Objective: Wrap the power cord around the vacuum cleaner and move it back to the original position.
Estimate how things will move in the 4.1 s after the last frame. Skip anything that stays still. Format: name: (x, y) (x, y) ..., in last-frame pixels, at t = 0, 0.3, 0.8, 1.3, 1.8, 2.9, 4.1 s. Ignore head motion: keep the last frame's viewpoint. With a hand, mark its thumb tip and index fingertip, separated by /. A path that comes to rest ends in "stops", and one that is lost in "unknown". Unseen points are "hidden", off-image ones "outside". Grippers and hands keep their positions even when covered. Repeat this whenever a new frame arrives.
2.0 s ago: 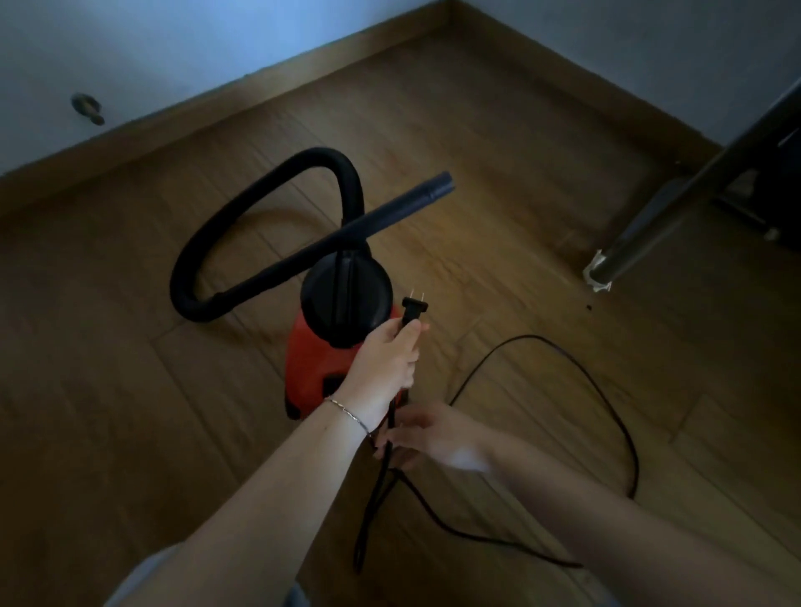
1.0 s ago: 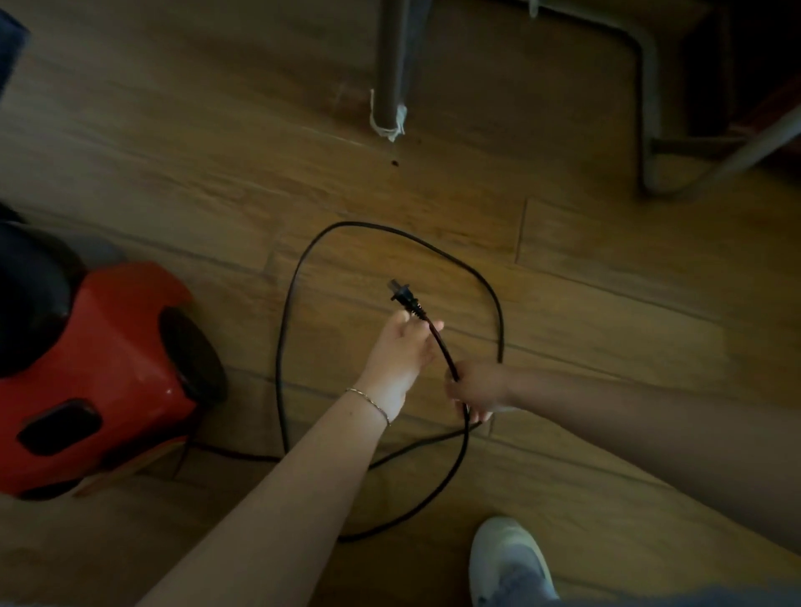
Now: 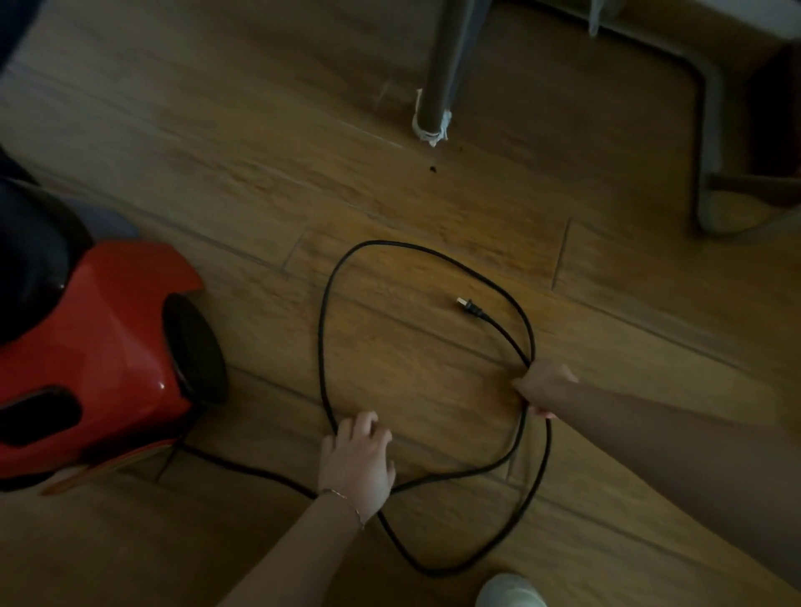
black power cord with plug: (526, 363) (519, 354) (421, 182) outside outside outside outside
left hand: (398, 453)/(392, 429) (394, 484)/(389, 478) (336, 331)/(344, 342) (4, 191)/outside outside outside outside
right hand: (518, 385)/(524, 395) (505, 372)/(515, 376) (429, 194)/(413, 210) outside outside outside (44, 152)/(118, 193)

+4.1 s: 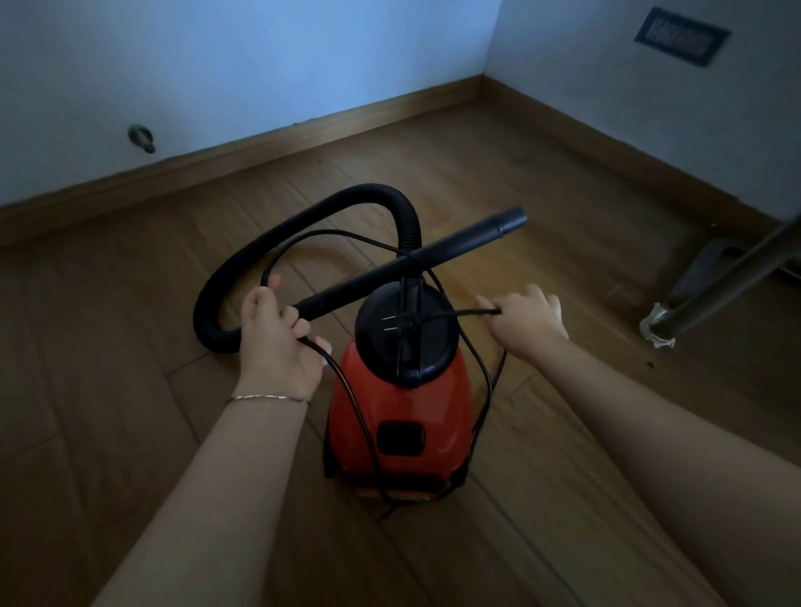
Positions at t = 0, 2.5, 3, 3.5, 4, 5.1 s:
red and black vacuum cleaner: (403, 388) (403, 388) (403, 388) (403, 388) (403, 388) (402, 423)
black power cord with plug: (444, 300) (458, 308) (352, 385) (341, 383) (370, 322) (399, 296)
left hand: (274, 296)/(283, 273) (307, 363)/(306, 346) unknown
right hand: (481, 295)/(484, 321) (506, 217)/(505, 198) (302, 331)/(288, 345) (359, 402)/(352, 421) (386, 322)/(405, 330) (374, 355)/(386, 368)

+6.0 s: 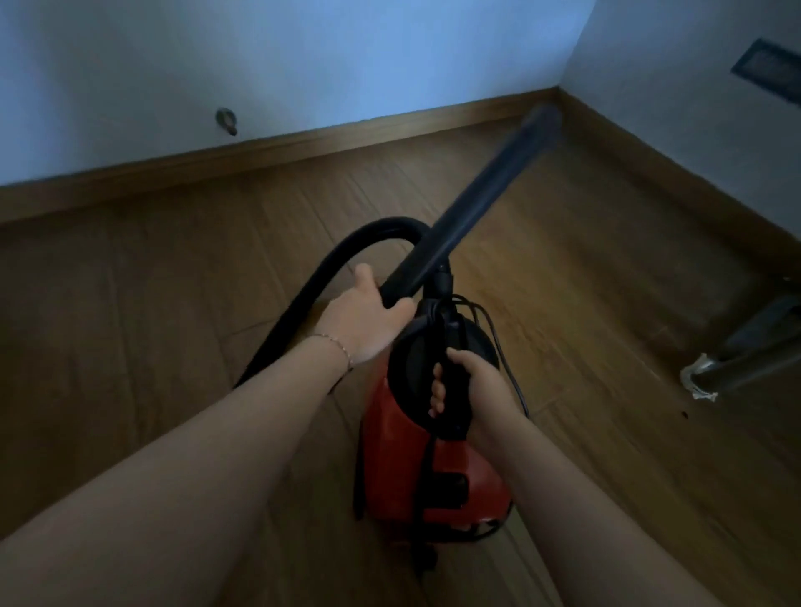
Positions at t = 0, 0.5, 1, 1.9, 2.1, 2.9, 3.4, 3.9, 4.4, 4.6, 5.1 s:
red and black vacuum cleaner: (433, 441) outside hidden hidden hidden hidden hidden hidden hidden hidden hidden
black power cord with plug: (451, 307) outside hidden hidden hidden hidden hidden hidden hidden hidden hidden

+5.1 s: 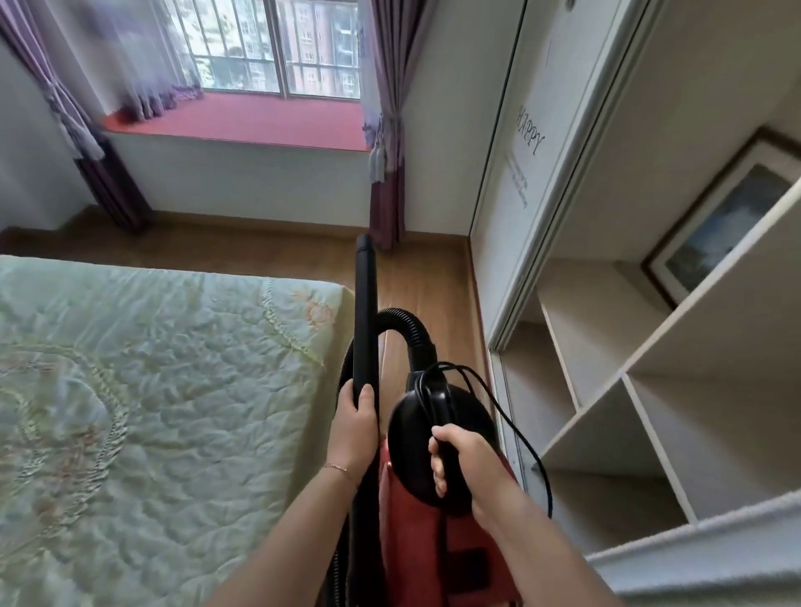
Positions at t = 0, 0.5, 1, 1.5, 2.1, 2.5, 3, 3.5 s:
red and black vacuum cleaner: (441, 507) (415, 305) (435, 237) (439, 228) (432, 286) (430, 298) stops
black power cord with plug: (444, 369) (417, 237) (434, 190) (441, 196) (436, 257) (434, 270) stops
black vacuum hose with nozzle tube: (365, 382) (376, 250) (401, 206) (417, 202) (415, 264) (414, 277) (417, 284) (418, 283)
left hand: (370, 380)/(370, 379) (375, 249)/(379, 249) (405, 205)/(402, 208) (418, 203)/(417, 199) (416, 262)/(412, 260) (416, 276)/(412, 275) (417, 284)/(414, 279) (417, 284)/(414, 279)
right hand: (431, 432)/(430, 455) (411, 272)/(410, 279) (431, 217)/(431, 219) (436, 217)/(436, 219) (432, 272)/(431, 275) (430, 284)/(429, 287) stops

